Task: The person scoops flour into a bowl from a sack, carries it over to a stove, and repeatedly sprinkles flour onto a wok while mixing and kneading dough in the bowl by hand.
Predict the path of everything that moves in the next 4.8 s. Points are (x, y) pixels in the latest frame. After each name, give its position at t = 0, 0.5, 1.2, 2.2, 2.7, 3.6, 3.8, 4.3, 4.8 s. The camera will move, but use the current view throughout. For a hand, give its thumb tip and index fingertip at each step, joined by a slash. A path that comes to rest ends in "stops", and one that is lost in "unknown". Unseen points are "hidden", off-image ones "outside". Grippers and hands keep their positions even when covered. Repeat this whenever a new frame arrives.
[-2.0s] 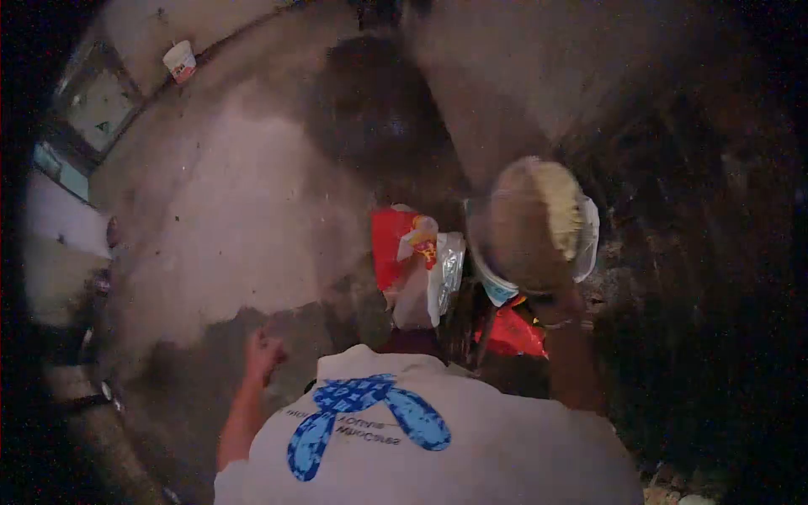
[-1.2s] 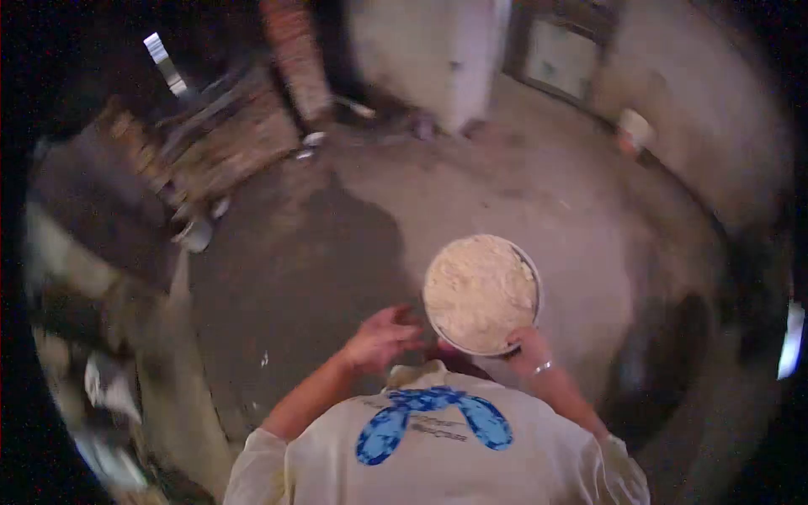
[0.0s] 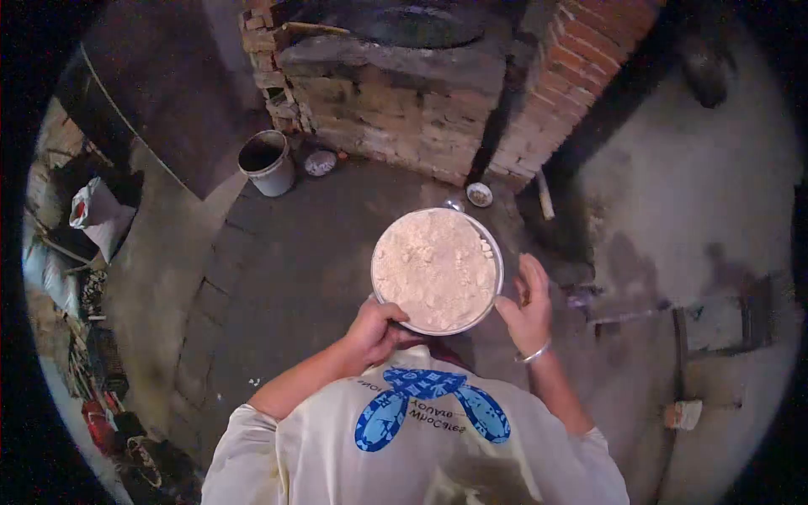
metal bowl of flour: (437, 271) (431, 219) (474, 198) (417, 232) (397, 218) (412, 191) (421, 185) (421, 193) (416, 204)
left hand: (408, 316)/(416, 284) (406, 261)/(402, 236) (451, 223)/(445, 211) (391, 255)/(391, 241) (371, 239)/(377, 232) (392, 211)/(394, 201) (400, 203)/(398, 195) (398, 210)/(392, 202) (392, 219)/(384, 209)
right hand: (504, 297)/(517, 264) (473, 232)/(469, 229) (501, 156)/(492, 161) (419, 229)/(419, 207) (396, 223)/(388, 213) (436, 191)/(440, 183) (428, 196)/(431, 176) (418, 189)/(414, 173) (418, 172)/(420, 163)

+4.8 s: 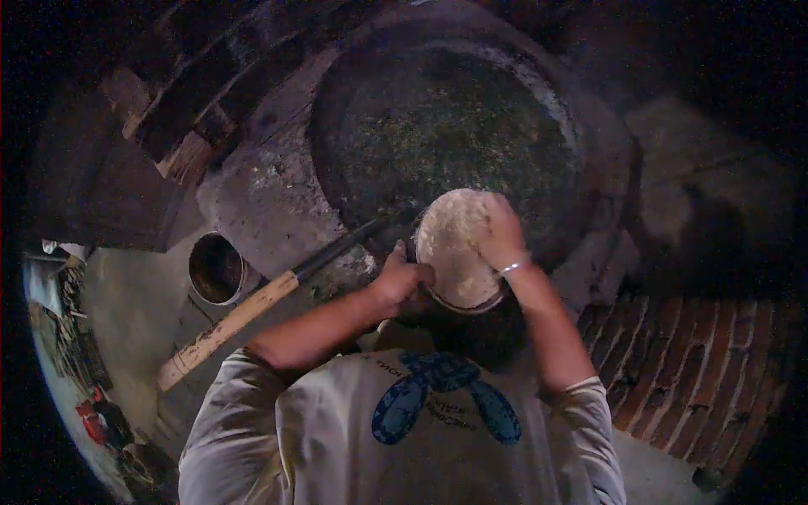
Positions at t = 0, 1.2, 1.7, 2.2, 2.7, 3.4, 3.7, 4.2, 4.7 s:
metal bowl of flour: (463, 251) (491, 242) (491, 233) (468, 240) (470, 218) (477, 208) (527, 186) (518, 233) (429, 239)
left hand: (432, 275)/(418, 247) (458, 262)/(449, 249) (458, 254)/(442, 229) (434, 261)/(425, 238) (439, 244)/(434, 223) (447, 233)/(443, 209) (507, 210)/(494, 186) (495, 262)/(484, 233) (401, 270)/(399, 241)
right hand: (475, 214)/(477, 198) (483, 218)/(478, 207) (490, 206)/(486, 193) (471, 221)/(468, 201) (512, 188)/(508, 185) (468, 193)/(466, 170) (536, 168)/(537, 159) (542, 217)/(533, 202) (453, 220)/(445, 201)

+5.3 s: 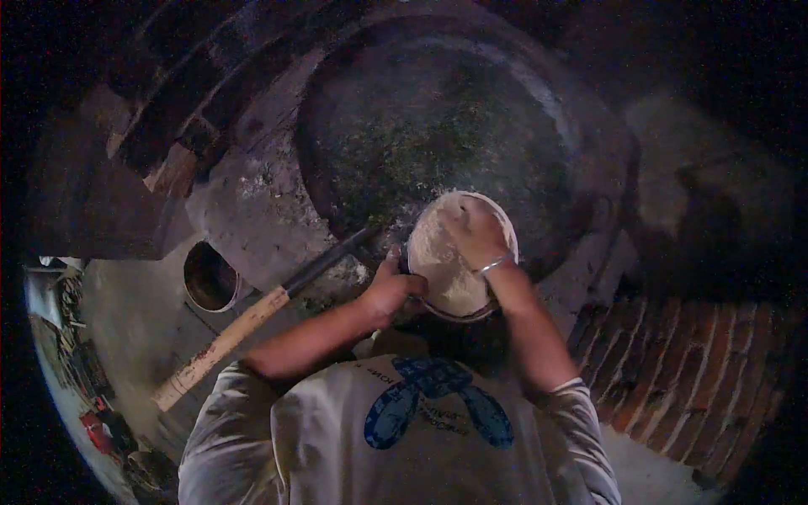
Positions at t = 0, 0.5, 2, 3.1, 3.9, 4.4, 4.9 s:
metal bowl of flour: (462, 256) (469, 286) (507, 235) (467, 231) (452, 241) (443, 248) (414, 231)
left hand: (422, 286)/(418, 251) (440, 316)/(435, 279) (475, 274)/(470, 240) (439, 268)/(432, 238) (421, 275)/(418, 246) (413, 275)/(415, 257) (383, 260)/(384, 238)
right hand: (454, 219)/(458, 203) (496, 259)/(494, 250) (527, 189)/(521, 184) (482, 204)/(481, 196) (552, 135)/(552, 125) (447, 216)/(440, 205) (504, 49)/(492, 46)

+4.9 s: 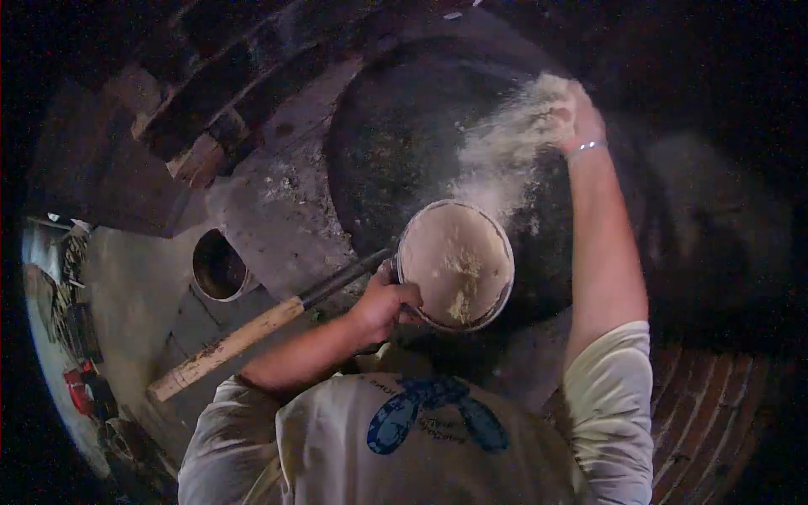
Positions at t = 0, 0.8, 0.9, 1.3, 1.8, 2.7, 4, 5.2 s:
metal bowl of flour: (456, 265) (482, 371) (490, 389) (415, 409) (344, 361) (386, 399) (321, 343) (364, 357)
left hand: (422, 293)/(422, 268) (452, 400)/(454, 394) (457, 415)/(461, 406) (383, 430)/(391, 421) (312, 382)/(316, 363) (357, 420)/(364, 412) (295, 366)/(297, 342) (337, 378)/(349, 376)
right hand: (566, 90)/(553, 83) (470, 377)/(467, 367) (469, 401)/(465, 389) (591, 326)/(586, 309) (650, 260)/(639, 252) (465, 361)/(479, 323) (425, 23)/(414, 24) (372, 368)/(368, 340)

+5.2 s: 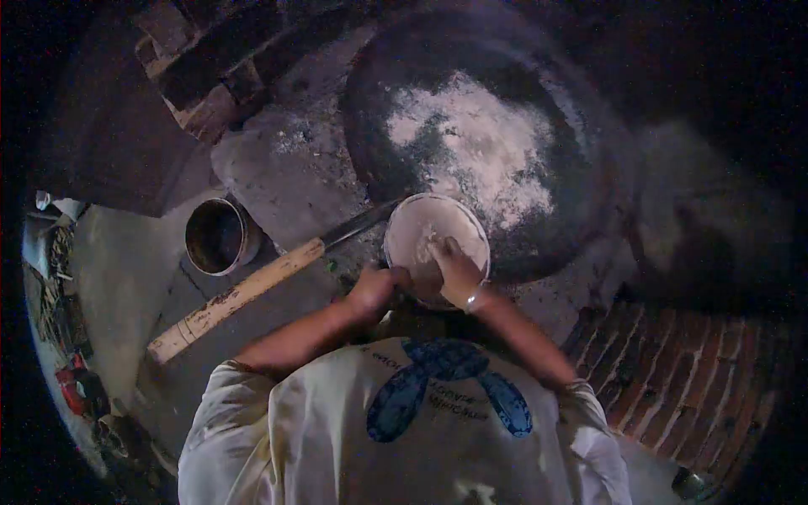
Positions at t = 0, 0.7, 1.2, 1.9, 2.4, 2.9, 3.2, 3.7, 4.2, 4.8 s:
metal bowl of flour: (437, 251) (416, 265) (462, 240) (444, 266) (427, 281) (444, 267) (467, 265) (444, 278) (420, 274) (403, 272)
left hand: (407, 278)/(416, 279) (383, 298)/(392, 286) (425, 280)/(430, 275) (412, 305)/(417, 303) (397, 309)/(403, 305) (411, 296)/(418, 297) (433, 298)/(436, 291) (413, 308)/(419, 304) (391, 291)/(402, 288) (373, 289)/(383, 280)
right hand: (436, 273)/(433, 241) (619, 79)/(612, 68) (658, 141)/(653, 139) (420, 271)/(424, 241) (538, 204)/(532, 200) (646, 176)/(633, 176) (636, 186)/(631, 184) (534, 205)/(545, 184) (439, 266)/(438, 255) (492, 122)/(488, 117)

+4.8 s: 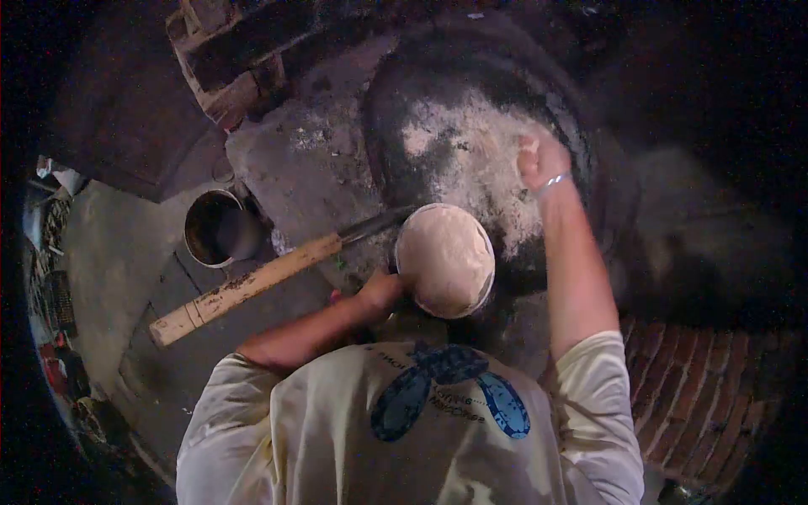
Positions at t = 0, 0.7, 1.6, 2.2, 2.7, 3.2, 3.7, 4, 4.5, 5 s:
metal bowl of flour: (444, 260) (440, 226) (449, 261) (468, 257) (466, 242) (486, 248) (471, 248) (473, 247) (494, 239) (489, 252)
left hand: (416, 274)/(423, 267) (418, 256)/(415, 226) (423, 281)/(409, 255) (441, 279)/(439, 261) (442, 262)/(440, 247) (461, 264)/(458, 255) (444, 262)/(438, 247) (442, 268)/(440, 251) (465, 261)/(460, 246) (463, 275)/(460, 262)
right hand: (530, 135)/(526, 131) (583, 30)/(573, 30) (476, 236)/(473, 232) (671, 122)/(662, 118) (601, 169)/(599, 165) (474, 240)/(473, 228) (524, 216)/(522, 215) (617, 171)/(610, 161) (646, 200)/(643, 193) (605, 177)/(602, 168)

